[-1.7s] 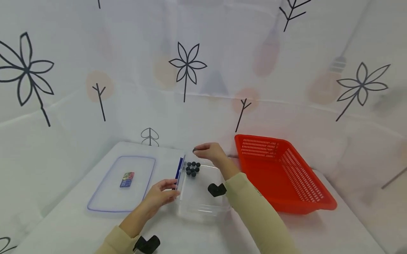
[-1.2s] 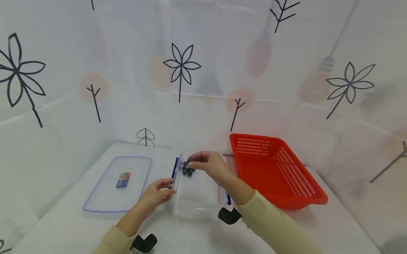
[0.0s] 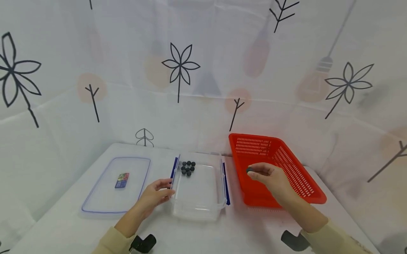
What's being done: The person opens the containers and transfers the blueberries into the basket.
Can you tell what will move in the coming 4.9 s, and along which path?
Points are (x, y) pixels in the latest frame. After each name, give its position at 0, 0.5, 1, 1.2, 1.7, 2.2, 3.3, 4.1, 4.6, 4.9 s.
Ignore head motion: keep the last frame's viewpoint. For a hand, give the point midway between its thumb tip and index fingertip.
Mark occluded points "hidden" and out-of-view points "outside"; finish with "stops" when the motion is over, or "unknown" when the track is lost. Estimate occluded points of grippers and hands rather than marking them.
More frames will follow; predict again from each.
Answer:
dark blueberry: (249, 170) (262, 164) (267, 153) (268, 150) (274, 147) (238, 157) stops
right hand: (254, 171) (268, 164) (273, 154) (275, 152) (282, 147) (283, 151) (265, 165) (244, 166) (233, 164) (227, 161)

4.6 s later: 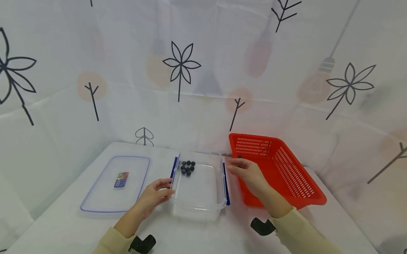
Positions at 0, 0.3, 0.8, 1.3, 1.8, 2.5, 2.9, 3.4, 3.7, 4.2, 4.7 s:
dark blueberry: (193, 164) (193, 164) (193, 164) (193, 164) (193, 164) (193, 164) (193, 164) (191, 164) (188, 156) (179, 151) (183, 161)
right hand: (234, 164) (228, 161) (221, 157) (218, 149) (212, 145) (203, 159) (199, 163) (197, 167) (194, 158) (186, 152) (188, 162)

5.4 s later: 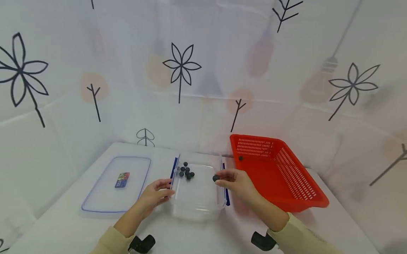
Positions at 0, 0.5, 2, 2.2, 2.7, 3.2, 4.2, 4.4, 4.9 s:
dark blueberry: (216, 179) (241, 176) (268, 149) (271, 148) (258, 162) (245, 177) stops
right hand: (221, 180) (247, 178) (275, 150) (278, 149) (282, 150) (278, 157) (251, 163) (244, 162) (229, 159)

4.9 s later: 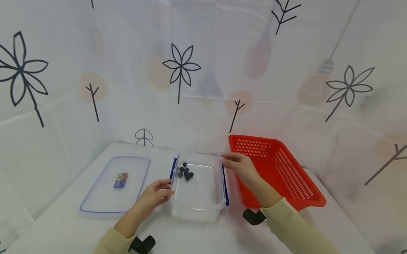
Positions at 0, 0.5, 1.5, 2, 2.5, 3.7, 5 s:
dark blueberry: (191, 174) (191, 174) (191, 174) (191, 174) (190, 175) (183, 163) (240, 173)
right hand: (229, 159) (214, 154) (202, 151) (198, 169) (199, 176) (188, 164) (245, 174)

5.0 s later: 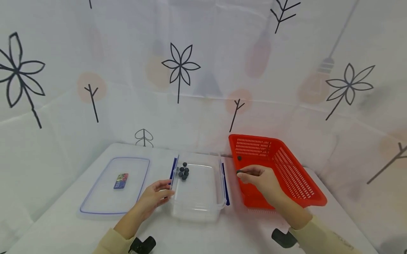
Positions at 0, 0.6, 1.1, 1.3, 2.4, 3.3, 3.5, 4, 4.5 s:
dark blueberry: (238, 172) (265, 159) (269, 150) (270, 148) (255, 182) stops
right hand: (245, 173) (274, 160) (277, 151) (277, 149) (283, 151) (268, 163) (263, 164) (247, 166) (230, 163)

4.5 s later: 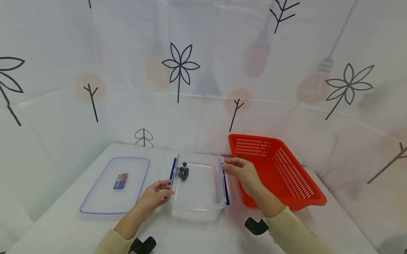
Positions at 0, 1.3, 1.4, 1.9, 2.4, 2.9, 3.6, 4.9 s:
dark blueberry: (187, 169) (187, 169) (187, 169) (187, 169) (187, 171) (185, 157) (205, 156) (265, 154)
right hand: (230, 162) (198, 149) (196, 153) (193, 168) (193, 173) (191, 157) (211, 158) (272, 155)

